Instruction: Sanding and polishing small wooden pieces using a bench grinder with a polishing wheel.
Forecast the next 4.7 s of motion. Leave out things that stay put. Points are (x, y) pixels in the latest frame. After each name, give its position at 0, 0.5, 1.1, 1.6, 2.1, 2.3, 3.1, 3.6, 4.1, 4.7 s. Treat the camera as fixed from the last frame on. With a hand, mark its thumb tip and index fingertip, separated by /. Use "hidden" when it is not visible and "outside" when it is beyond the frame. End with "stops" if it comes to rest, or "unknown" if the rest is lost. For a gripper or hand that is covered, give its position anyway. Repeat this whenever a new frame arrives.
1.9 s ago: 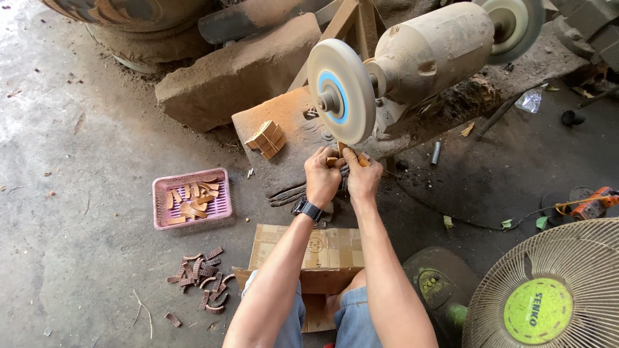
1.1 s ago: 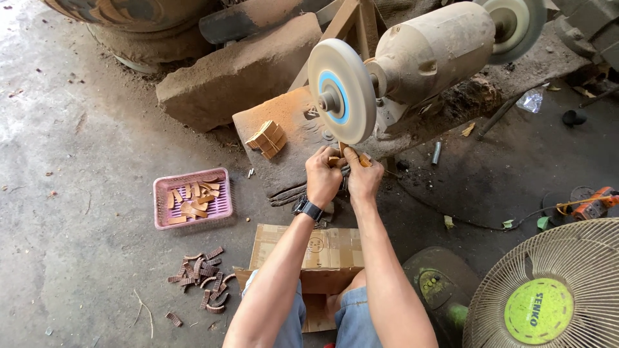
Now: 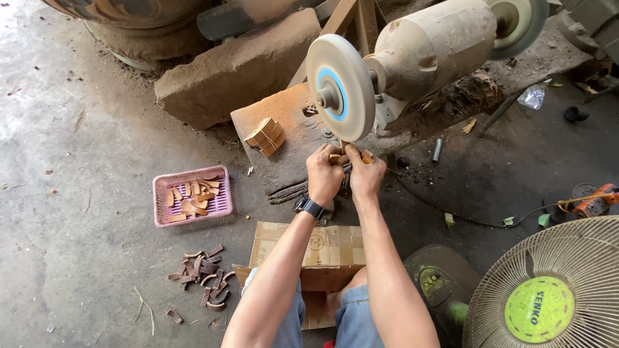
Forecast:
small curved wooden piece: (343, 147) (341, 145) (345, 147) (350, 149) (346, 146) (349, 148) (349, 149) (350, 145) (329, 142) (343, 144)
small stack of wooden pieces: (335, 159) (332, 157) (336, 159) (341, 160) (336, 158) (338, 158) (323, 160) (322, 151) (310, 155) (320, 152)
small stack of wooden pieces: (367, 158) (363, 156) (368, 157) (374, 158) (369, 155) (372, 155) (374, 157) (377, 151) (353, 149) (373, 153)
left hand: (342, 156)/(342, 154) (340, 156)/(339, 152) (343, 157)/(343, 154) (350, 157)/(349, 153) (347, 155)/(345, 152) (349, 156)/(347, 152) (345, 162)/(335, 153) (343, 144)/(344, 144) (324, 147)/(320, 144) (343, 146)/(336, 148)
right hand: (348, 145)/(348, 143) (345, 145)/(346, 142) (349, 146)/(349, 144) (356, 144)/(355, 143) (350, 145)/(351, 142) (353, 143)/(353, 143) (355, 149)/(358, 143) (356, 137)/(360, 136) (335, 144)/(337, 137) (353, 149)/(353, 150)

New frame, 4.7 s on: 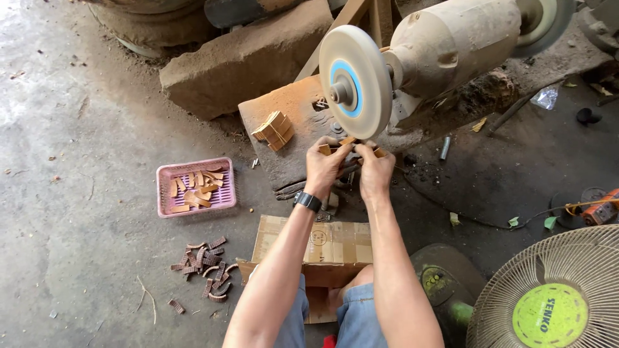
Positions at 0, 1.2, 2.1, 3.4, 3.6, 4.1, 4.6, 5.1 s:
small stack of wooden pieces: (379, 152) (380, 154) (373, 153) (367, 147) (373, 149) (378, 151) (371, 149) (373, 150)
left hand: (349, 143)/(342, 145) (351, 146)/(345, 150) (348, 155)/(339, 141) (333, 145)/(328, 143) (341, 139)/(337, 143) (346, 142)/(340, 144) (340, 148)/(334, 151) (346, 153)/(338, 152)
right hand: (359, 147)/(359, 147) (361, 148)/(359, 138) (357, 150)/(355, 146) (349, 140)/(348, 137) (353, 139)/(349, 139) (359, 144)/(356, 139) (355, 146)/(352, 139) (355, 143)/(359, 135)

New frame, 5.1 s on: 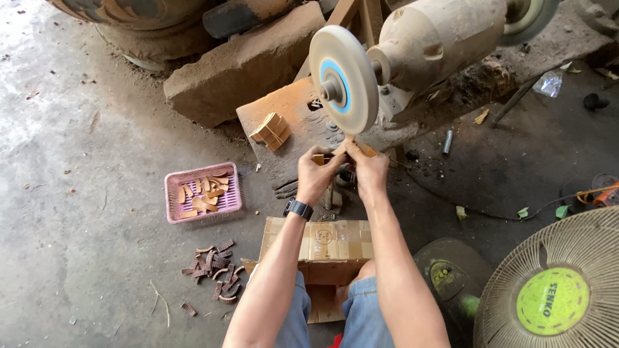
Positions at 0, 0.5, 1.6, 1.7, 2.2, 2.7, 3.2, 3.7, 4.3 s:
small stack of wooden pieces: (368, 150) (357, 157) (371, 154) stops
left hand: (341, 155)/(333, 154) (332, 141)/(341, 170) (351, 155)/(344, 151) (349, 154)/(342, 152) (344, 154)/(339, 152) stops
right hand: (349, 144)/(353, 136) (337, 161)/(335, 153) (352, 147)/(353, 140) (352, 147)/(353, 140) (348, 146)/(348, 140) (346, 146)/(347, 141) (346, 148)/(346, 146) (347, 147)/(347, 142) (348, 147)/(349, 140)

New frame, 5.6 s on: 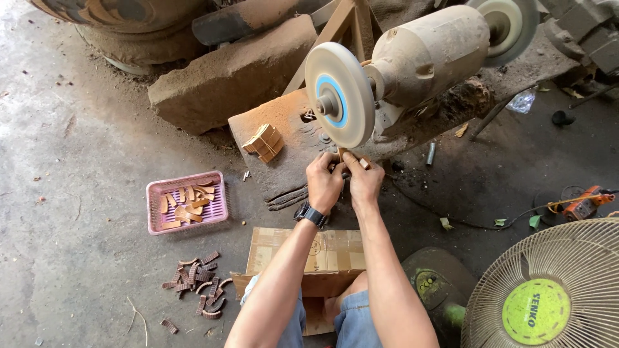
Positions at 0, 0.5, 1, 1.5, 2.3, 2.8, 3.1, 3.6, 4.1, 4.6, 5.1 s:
left hand: (342, 163)/(338, 159) (344, 163)/(341, 159) (345, 161)/(342, 158) (344, 160)/(341, 157) (341, 160)/(338, 156) (345, 161)/(342, 158) (347, 161)/(344, 157) (335, 166)/(331, 163) (347, 170)/(339, 167) (326, 150)/(324, 150) (337, 152)/(336, 152)
right hand: (347, 155)/(348, 148) (349, 155)/(350, 149) (349, 154)/(349, 147) (347, 151)/(348, 146) (343, 152)/(345, 144) (349, 151)/(350, 146) (350, 151)/(349, 147) (341, 157)/(338, 153) (354, 156)/(356, 151) (344, 148)/(348, 140) (353, 144)/(356, 140)

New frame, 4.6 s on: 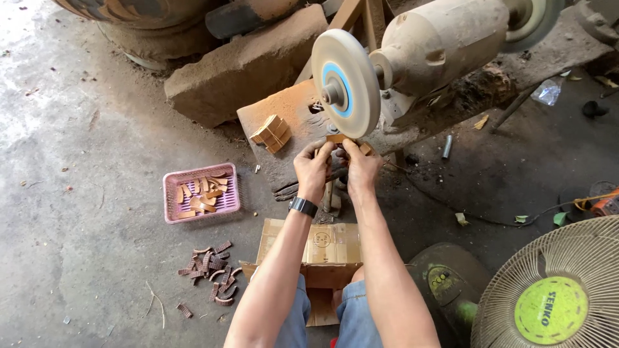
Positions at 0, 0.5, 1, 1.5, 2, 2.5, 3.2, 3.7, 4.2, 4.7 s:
small curved wooden piece: (338, 139) (345, 143) (335, 145) (344, 144) (337, 145) (350, 146) (347, 153) (342, 141) (330, 135) (342, 143)
small stack of wooden pieces: (365, 148) (373, 151) (360, 149) (369, 152) (360, 153) (377, 153) (364, 156) (372, 154) (360, 143) (372, 151)
left hand: (329, 143)/(328, 143) (341, 145)/(340, 145) (330, 152)/(322, 147) (345, 148)/(338, 151) (337, 147)/(331, 149) (350, 147)/(345, 148) (342, 155)/(335, 143) (332, 142)/(329, 145) (328, 139)/(324, 142) (344, 147)/(338, 147)
right hand: (347, 140)/(351, 132) (356, 137)/(359, 132) (342, 146)/(344, 137) (352, 151)/(349, 143) (345, 148)/(343, 141) (358, 147)/(357, 136) (348, 158)/(345, 155) (353, 149)/(355, 145) (341, 136)/(344, 132) (354, 146)/(352, 142)

